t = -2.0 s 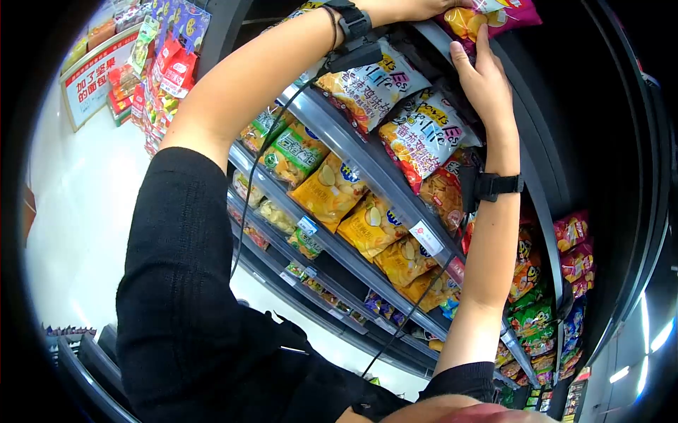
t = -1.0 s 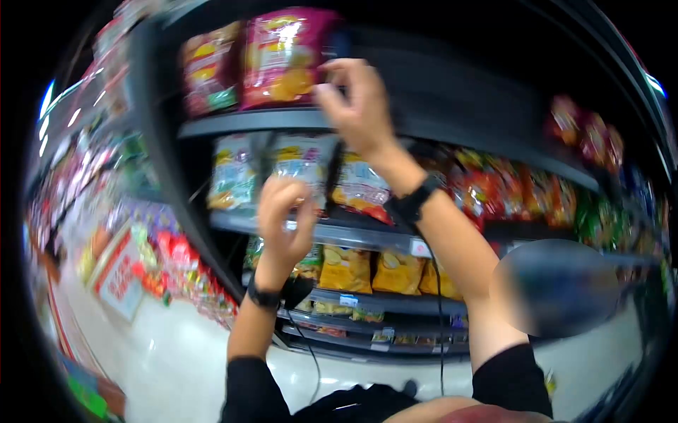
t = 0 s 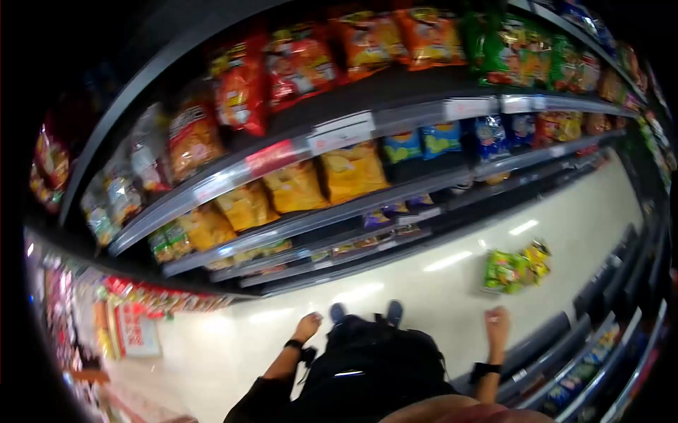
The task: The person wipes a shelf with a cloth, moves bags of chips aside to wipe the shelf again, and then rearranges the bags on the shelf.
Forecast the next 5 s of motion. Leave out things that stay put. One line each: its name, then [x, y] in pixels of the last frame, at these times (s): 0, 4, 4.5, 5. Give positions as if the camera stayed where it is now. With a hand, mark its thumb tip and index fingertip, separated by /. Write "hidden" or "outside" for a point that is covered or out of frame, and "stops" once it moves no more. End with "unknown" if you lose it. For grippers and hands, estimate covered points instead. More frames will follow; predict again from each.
left hand: [318, 320]/[319, 321] [331, 326]/[330, 329] unknown

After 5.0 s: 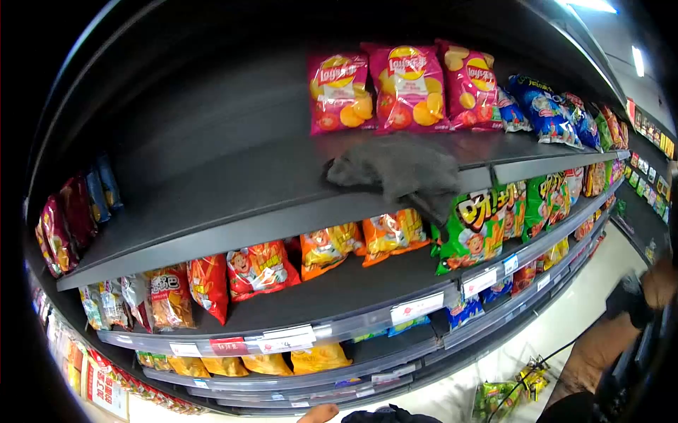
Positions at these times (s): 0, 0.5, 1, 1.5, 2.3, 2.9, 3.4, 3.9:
pink Lay's chip bag: [408, 88] [408, 88] [410, 87] [402, 87] [319, 67] [91, 191] [83, 203] [99, 194]
left hand: [334, 410]/[333, 408] [467, 253]/[448, 253] [378, 76]/[366, 83] [387, 96]/[378, 103] [292, 54]/[264, 71] [92, 211]/[71, 192] [96, 230]/[62, 204] [110, 225]/[77, 189]

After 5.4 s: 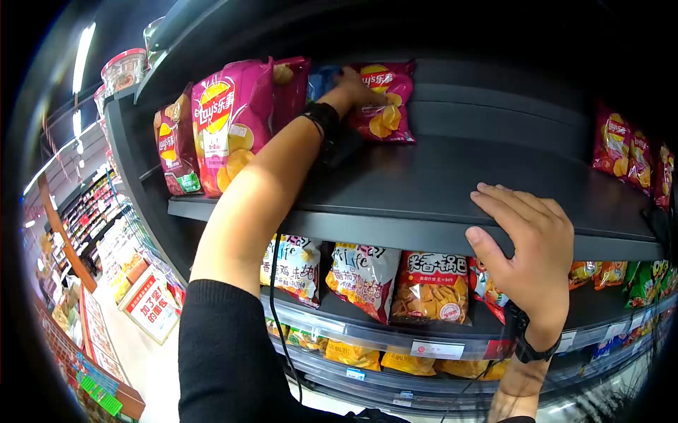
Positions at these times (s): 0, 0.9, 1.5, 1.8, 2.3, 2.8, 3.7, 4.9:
pink Lay's chip bag: [612, 142] [612, 142] [612, 142] [612, 142] [612, 142] [585, 133] [583, 127] [538, 107]
left hand: [388, 105]/[343, 68] [411, 113]/[396, 126] [410, 85]/[411, 91] [430, 20]/[433, 21] [625, 166]/[635, 149] [629, 153]/[615, 147] [612, 139]/[596, 129] [560, 101]/[543, 93]
right hand: [471, 231]/[484, 201] [469, 232]/[480, 200] [471, 228]/[480, 199] [486, 205]/[500, 183] [662, 255]/[658, 269] unknown

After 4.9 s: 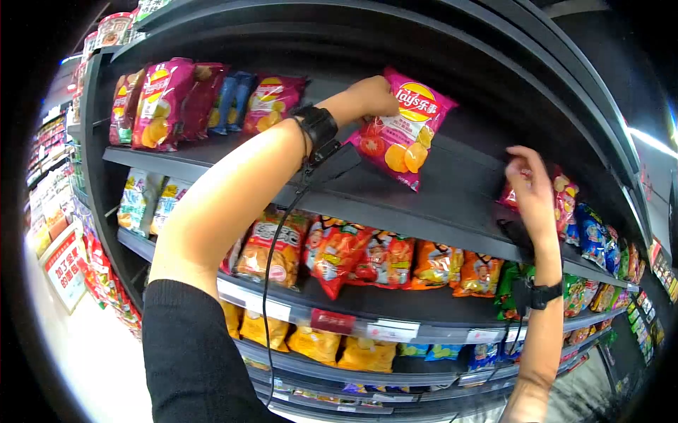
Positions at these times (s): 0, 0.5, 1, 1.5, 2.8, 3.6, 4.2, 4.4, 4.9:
pink Lay's chip bag: [404, 127] [272, 106] [265, 101] [269, 106] [272, 105] [264, 105] stops
left hand: [396, 113]/[385, 108] [259, 106]/[248, 93] [237, 132]/[262, 86] [236, 135]/[265, 91] [249, 131]/[286, 116] [365, 103]/[379, 108] [367, 413]/[368, 403] [414, 397]/[412, 394] [486, 382]/[493, 382]
right hand: [510, 171]/[510, 152] [261, 154]/[285, 138] [242, 148]/[267, 143] [236, 152]/[256, 157] [239, 153]/[261, 160] [243, 167]/[248, 166] [491, 405]/[492, 402] outside [517, 401]/[517, 399]

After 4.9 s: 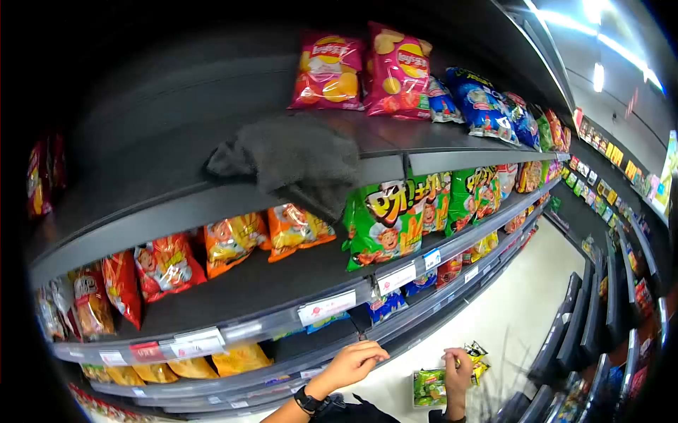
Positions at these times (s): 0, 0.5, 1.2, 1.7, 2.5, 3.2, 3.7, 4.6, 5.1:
pink Lay's bag with green label: [398, 73] [398, 73] [398, 73] [398, 73] [399, 74] [444, 58] [417, 37] hidden hidden
left hand: [375, 359]/[385, 356] [379, 350]/[383, 345] [355, 383]/[348, 377] [492, 264]/[503, 256] [406, 81]/[394, 85] [458, 48]/[395, 34] [460, 44]/[326, 27] unknown
right hand: [448, 356]/[446, 353] [449, 322]/[447, 321] [449, 316]/[446, 315] [544, 142]/[530, 137] [419, 80]/[415, 61] [478, 69]/[466, 46] [485, 53]/[453, 13] unknown

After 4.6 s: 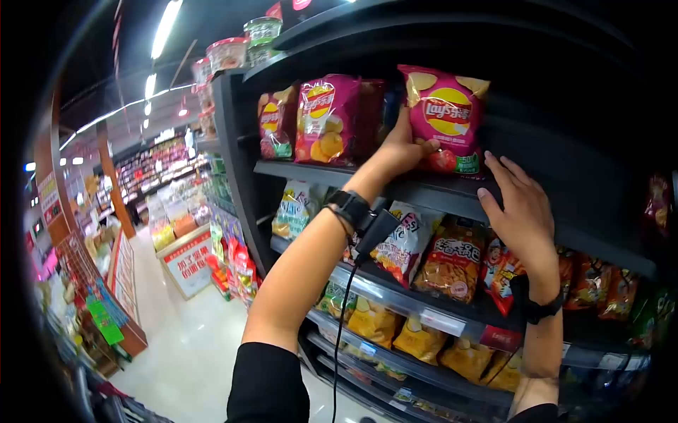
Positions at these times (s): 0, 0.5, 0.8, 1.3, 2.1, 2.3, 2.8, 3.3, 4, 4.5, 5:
pink Lay's bag with green label: [445, 119] [418, 119] [414, 120] [430, 117] [420, 121] stops
left hand: [440, 141]/[424, 110] [407, 126]/[382, 92] [414, 140]/[436, 113] [433, 148]/[453, 115] [453, 182]/[450, 176] [441, 175]/[435, 167] [422, 162]/[418, 154] unknown
right hand: [486, 190]/[493, 155] [483, 190]/[488, 178] [485, 188]/[492, 181] [499, 191]/[507, 192] [533, 341]/[537, 310] [613, 374]/[612, 356] unknown

